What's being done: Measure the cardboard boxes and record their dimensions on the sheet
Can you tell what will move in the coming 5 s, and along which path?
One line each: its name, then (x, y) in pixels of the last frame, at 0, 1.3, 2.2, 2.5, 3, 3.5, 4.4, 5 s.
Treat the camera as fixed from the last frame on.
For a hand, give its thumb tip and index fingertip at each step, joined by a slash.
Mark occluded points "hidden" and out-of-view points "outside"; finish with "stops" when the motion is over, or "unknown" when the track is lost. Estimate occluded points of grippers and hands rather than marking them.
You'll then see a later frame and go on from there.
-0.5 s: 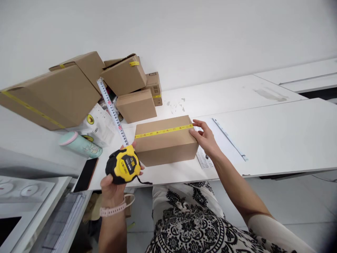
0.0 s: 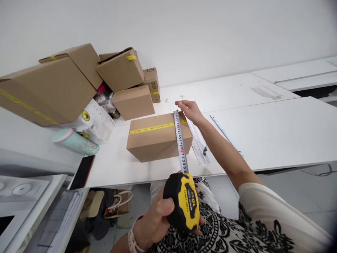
cardboard box with yellow tape stripe: (159, 137) (159, 137) (159, 137) (160, 135) (158, 128) (159, 124) stops
yellow and black tape measure: (182, 202) (191, 204) (138, 171) (130, 166) (129, 139) (138, 114) (146, 117) (146, 117)
pen with black cap: (205, 150) (205, 150) (205, 150) (205, 150) (205, 150) (205, 150) (233, 137) (234, 140)
left hand: (173, 200)/(185, 170) (186, 207)/(194, 175) unknown
right hand: (177, 102)/(174, 105) (170, 111)/(174, 115) (202, 135)/(197, 131) (188, 147)/(187, 136) (179, 118)/(181, 121) (201, 129)/(205, 132) (220, 138)/(215, 145) (213, 144)/(214, 145)

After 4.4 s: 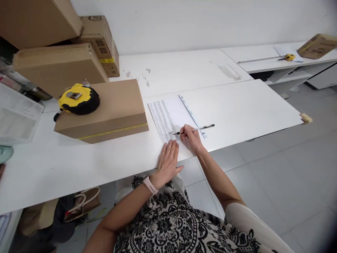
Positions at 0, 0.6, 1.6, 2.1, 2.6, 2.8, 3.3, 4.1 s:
left hand: (183, 164)/(179, 144) (178, 158)/(181, 142) stops
right hand: (185, 124)/(179, 132) (177, 131)/(180, 131) stops

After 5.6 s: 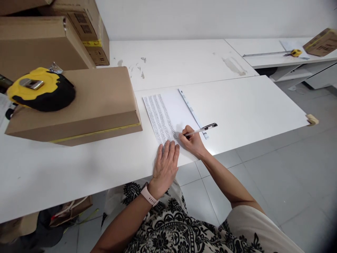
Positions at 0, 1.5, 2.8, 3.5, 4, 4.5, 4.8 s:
yellow and black tape measure: (42, 89) (42, 89) (30, 98) outside outside outside outside
pen with black cap: (199, 131) (199, 130) (170, 147) stops
left hand: (177, 163)/(178, 145) (176, 164)/(178, 145) (21, 96)/(26, 89) outside outside outside outside
right hand: (178, 135)/(185, 137) (179, 134)/(186, 137) (187, 124)/(184, 121) (126, 77)/(137, 87) (122, 87)/(131, 91) (118, 94)/(116, 87) (117, 94)/(115, 89)

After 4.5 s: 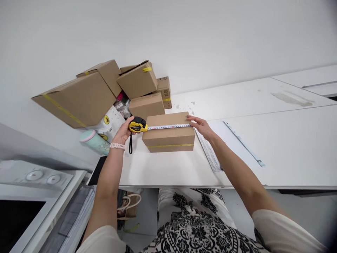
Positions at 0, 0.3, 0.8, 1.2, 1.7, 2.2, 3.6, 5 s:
yellow and black tape measure: (137, 125) (133, 127) (133, 127) (133, 127) (132, 143) (179, 161) (139, 161) (197, 209)
left hand: (134, 117)/(136, 121) (129, 118)/(133, 122) (129, 119)/(132, 124) (129, 119)/(132, 124) (129, 138)/(134, 138) (176, 158)/(185, 154) (140, 168)/(139, 148) (191, 212)/(198, 177)
right hand: (189, 123)/(187, 120) (188, 124)/(186, 121) (188, 123)/(187, 122) (188, 123)/(187, 122) (192, 114)/(194, 118) (177, 109)/(180, 111) (200, 128)/(196, 130) (183, 116)/(183, 120)

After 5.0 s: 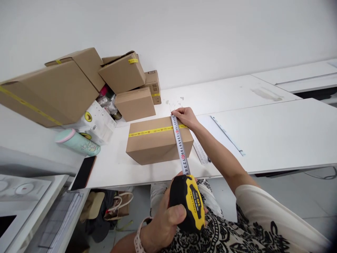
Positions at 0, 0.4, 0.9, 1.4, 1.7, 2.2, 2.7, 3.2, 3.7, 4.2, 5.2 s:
yellow and black tape measure: (187, 204) (193, 205) (195, 205) (175, 189) (147, 134) (149, 130) stops
pen with black cap: (208, 157) (208, 157) (208, 157) (208, 157) (208, 157) (222, 151) (232, 148) (235, 146) stops
left hand: (181, 207)/(188, 172) (190, 212)/(191, 173) (195, 215)/(194, 173) (179, 211)/(163, 152) (159, 146)/(142, 114) (167, 146)/(163, 124) (216, 179)/(217, 159) (213, 171)/(216, 160) stops
right hand: (172, 112)/(172, 116) (171, 116)/(174, 118) (170, 116)/(174, 118) (177, 128)/(175, 135) (211, 131)/(212, 135) (215, 139)/(209, 138) (225, 142)/(217, 143) (214, 146)/(220, 150) (214, 147)/(222, 151) stops

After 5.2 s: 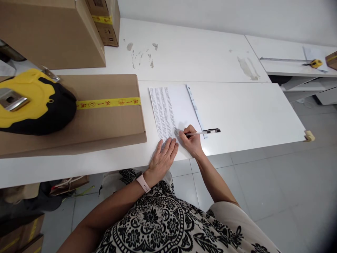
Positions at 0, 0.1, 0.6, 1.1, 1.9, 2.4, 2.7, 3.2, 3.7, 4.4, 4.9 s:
pen with black cap: (201, 132) (200, 132) (200, 132) (201, 132) (200, 133) (202, 132) (201, 132) (201, 132) (202, 132) (185, 136) (179, 133)
right hand: (178, 131)/(186, 136) (179, 131)/(186, 136) (179, 132)/(186, 136) (179, 132)/(186, 136) (180, 132)/(187, 136) (181, 132)/(187, 136) (181, 132)/(188, 136) (181, 131)/(187, 135) (181, 132)/(187, 135) (189, 127)/(184, 119) (190, 128)/(186, 117)

